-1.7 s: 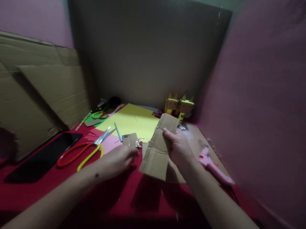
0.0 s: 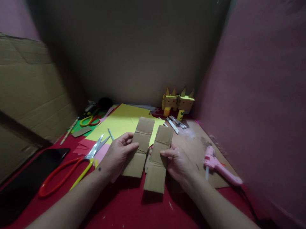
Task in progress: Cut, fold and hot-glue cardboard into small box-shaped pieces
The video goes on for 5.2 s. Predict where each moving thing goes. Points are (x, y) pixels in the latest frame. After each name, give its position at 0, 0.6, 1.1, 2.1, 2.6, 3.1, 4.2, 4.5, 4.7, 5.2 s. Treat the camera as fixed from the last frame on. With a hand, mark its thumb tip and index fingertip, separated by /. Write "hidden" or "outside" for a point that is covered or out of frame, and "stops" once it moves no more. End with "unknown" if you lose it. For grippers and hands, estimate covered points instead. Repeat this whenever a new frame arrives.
creased cardboard strip with shiny tape: (158, 159) (157, 156) (163, 149) (160, 147) (160, 146) (157, 152) (155, 149) (154, 150) stops
creased cardboard strip: (139, 147) (139, 147) (136, 140) (137, 142) (144, 140) stops
left hand: (144, 144)/(141, 137) (142, 144)/(139, 138) (139, 146)/(137, 135) (138, 145)/(136, 138) (145, 158)/(156, 160) (147, 159)/(150, 159) (151, 157)/(152, 139) (148, 165)/(153, 144) (149, 167)/(152, 153) (141, 164)/(151, 145)
right hand: (162, 155)/(159, 137) (159, 150)/(160, 137) (165, 153)/(164, 132) (162, 161)/(159, 137) (159, 158)/(160, 137) (162, 156)/(162, 139) (156, 163)/(154, 145) (159, 166)/(153, 146) (160, 167)/(152, 150) (160, 167)/(153, 152)

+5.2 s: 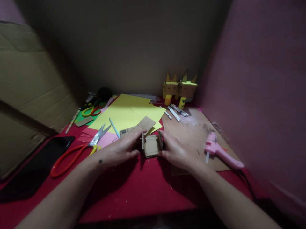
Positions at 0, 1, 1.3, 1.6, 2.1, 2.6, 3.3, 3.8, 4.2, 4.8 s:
creased cardboard strip with shiny tape: (152, 137) (171, 120) (174, 119) (174, 120) (167, 127) (167, 128) (171, 125) (168, 127) (164, 132) (155, 143)
creased cardboard strip: (142, 128) (142, 128) (142, 128) (142, 128) (139, 142) (142, 142) (157, 148) (155, 147) (151, 153) (150, 151)
small cardboard square: (152, 148) (156, 146) (159, 151) (113, 114) (106, 116) stops
left hand: (140, 149)/(150, 132) (157, 162)/(162, 141) (158, 162)/(164, 140) (114, 119)/(113, 107) (123, 139)/(127, 142) (128, 145)/(140, 143) (146, 159)/(150, 159) (149, 154)/(145, 154) (149, 159)/(145, 152) (148, 158)/(145, 154)
right hand: (159, 152)/(152, 138) (178, 123)/(188, 112) (183, 121)/(192, 111) (185, 121)/(192, 113) (178, 128)/(183, 114) (179, 128)/(184, 115) (184, 127)/(190, 113) (182, 128)/(187, 115) (175, 131)/(179, 122) (173, 122)/(174, 118)

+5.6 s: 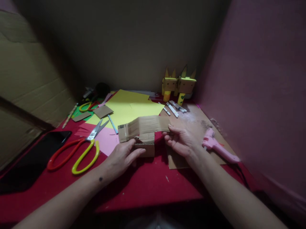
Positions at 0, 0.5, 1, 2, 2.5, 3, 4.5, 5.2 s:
creased cardboard strip with shiny tape: (147, 125) (144, 130) (145, 130) (146, 126) (145, 123) (131, 135) (136, 133) (136, 134)
creased cardboard strip: (146, 146) (145, 149) (145, 148) (146, 149) (142, 148) (136, 161) hidden hidden
left hand: (144, 149)/(142, 152) (145, 150)/(137, 151) (144, 149)/(140, 146) (141, 148)/(142, 145) (137, 148)/(142, 142) (126, 152)/(131, 147) (137, 163)/(144, 156) (135, 161)/(137, 164)
right hand: (167, 128)/(168, 128) (160, 143)/(159, 126) unknown

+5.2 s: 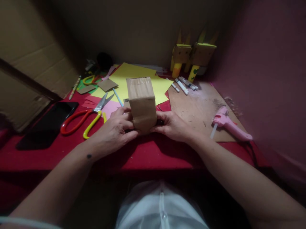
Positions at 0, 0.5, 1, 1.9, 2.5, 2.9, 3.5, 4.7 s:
left hand: (141, 130)/(142, 135) (134, 140)/(138, 115) (137, 137)/(140, 118) (146, 134)/(147, 118) (147, 133)/(146, 120) (146, 131)/(146, 124) (148, 131)/(147, 121) (149, 132)/(148, 125)

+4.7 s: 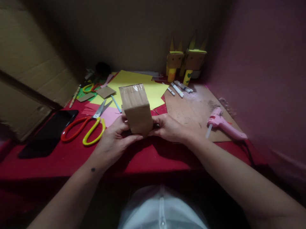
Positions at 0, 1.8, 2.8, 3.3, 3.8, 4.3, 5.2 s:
creased cardboard strip with shiny tape: (137, 109) hidden (109, 104) (112, 109) (124, 102) stops
pink hot glue gun: (222, 123) (210, 128) (163, 139) (174, 136) (171, 136) (168, 136) (169, 136)
right hand: (143, 137)/(139, 133) (200, 138)/(192, 128) (160, 153)/(148, 134) (169, 147)/(159, 133) unknown

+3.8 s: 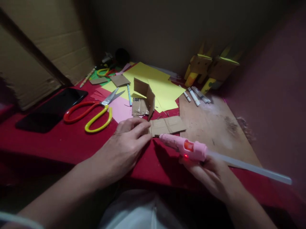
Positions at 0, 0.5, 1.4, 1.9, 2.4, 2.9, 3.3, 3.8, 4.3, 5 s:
pink hot glue gun: (185, 147) (181, 146) (181, 146) (181, 146) (179, 146) (186, 145) (188, 145) (191, 145) (194, 144) (198, 144)
left hand: (145, 144)/(155, 140) (146, 137)/(152, 134) stops

